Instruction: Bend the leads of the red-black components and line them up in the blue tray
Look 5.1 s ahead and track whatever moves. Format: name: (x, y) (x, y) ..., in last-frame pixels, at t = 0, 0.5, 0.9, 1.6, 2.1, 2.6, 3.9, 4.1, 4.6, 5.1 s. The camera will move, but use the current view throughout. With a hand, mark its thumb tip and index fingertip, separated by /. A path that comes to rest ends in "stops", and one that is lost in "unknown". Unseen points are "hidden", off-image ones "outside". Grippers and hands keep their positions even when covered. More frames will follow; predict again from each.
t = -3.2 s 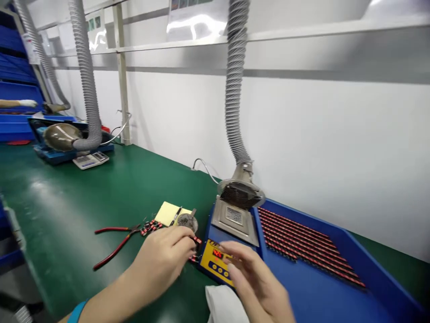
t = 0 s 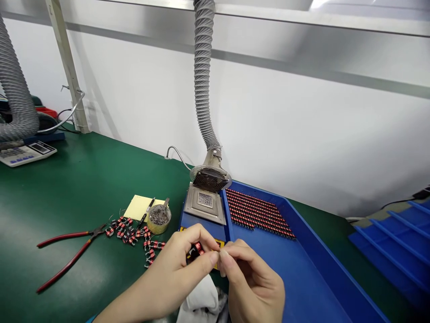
red-black component with wire leads: (198, 250) (193, 248) (193, 246) (200, 270) hidden hidden (197, 262) (197, 263) (198, 266) (199, 260)
left hand: (218, 249)/(218, 256) (216, 244)/(214, 257) (215, 243)/(213, 259) (219, 259)/(219, 275) (215, 259)/(220, 275) (216, 258)/(222, 273) (214, 253)/(218, 269) (214, 254)/(220, 270) (216, 256)/(220, 272) (217, 256)/(220, 270)
right hand: (220, 251)/(217, 258) (217, 251)/(218, 253) (216, 251)/(214, 254) (235, 253)/(227, 278) (229, 253)/(225, 281) (231, 255)/(226, 277) (226, 259)/(225, 261) (225, 258)/(220, 266) (225, 260)/(222, 264) (226, 261)/(227, 259)

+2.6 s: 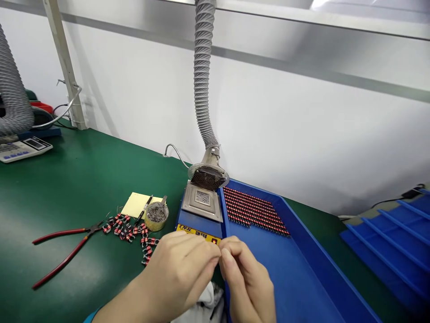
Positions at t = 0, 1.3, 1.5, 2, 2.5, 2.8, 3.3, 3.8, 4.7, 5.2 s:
red-black component with wire leads: hidden (194, 257) (194, 258) (195, 261) (195, 255) (195, 255) (194, 269) (193, 255) (190, 243) (194, 248)
left hand: (212, 253)/(218, 268) (210, 249)/(214, 264) (211, 249)/(216, 265) (212, 251)/(216, 267) (213, 252)/(216, 265) (215, 253)/(218, 269) (212, 253)/(218, 270) (216, 254)/(216, 268) (201, 220)/(198, 228) (205, 235)/(206, 230)
right hand: (227, 250)/(221, 271) (222, 254)/(220, 255) (221, 253)/(216, 260) (221, 255)/(217, 259) (222, 256)/(223, 254) (220, 256)/(220, 258) (235, 250)/(227, 278) (254, 247)/(249, 259) (198, 248)/(199, 241) (199, 243)/(198, 238)

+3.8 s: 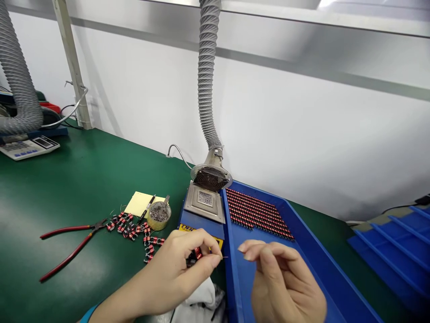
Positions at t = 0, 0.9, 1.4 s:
red-black component with wire leads: (196, 254) (192, 242) (197, 247)
left hand: (218, 253)/(218, 267) (204, 220)/(201, 228) (207, 234)/(208, 229)
right hand: (257, 248)/(251, 260) (200, 247)/(201, 240) (201, 242)/(200, 237)

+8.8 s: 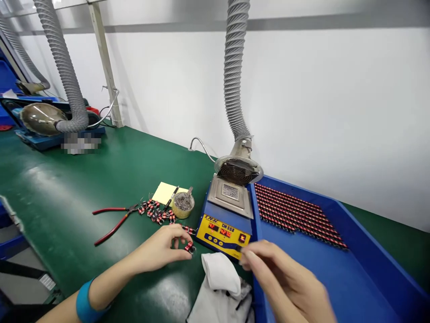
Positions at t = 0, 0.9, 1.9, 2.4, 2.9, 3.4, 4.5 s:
red-black component with wire leads: (189, 247) (235, 234) (244, 253) (244, 252) (238, 243) (225, 237) hidden
left hand: (192, 256)/(192, 247) (253, 222)/(246, 223) (257, 276)/(261, 227) (259, 276)/(260, 227) (251, 254)/(262, 239) (249, 240)/(247, 255) (243, 243)/(251, 260)
right hand: (239, 245)/(234, 256) (242, 230)/(245, 227) (267, 247)/(255, 254) (261, 247)/(252, 250) (257, 243)/(248, 254) (249, 243)/(245, 246) (275, 248)/(263, 270)

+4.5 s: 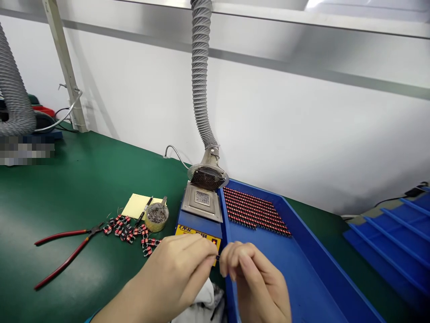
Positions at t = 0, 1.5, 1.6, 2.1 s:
right hand: (236, 252)/(228, 276) (224, 257)/(217, 268) (228, 252)/(223, 283) (223, 254)/(218, 273)

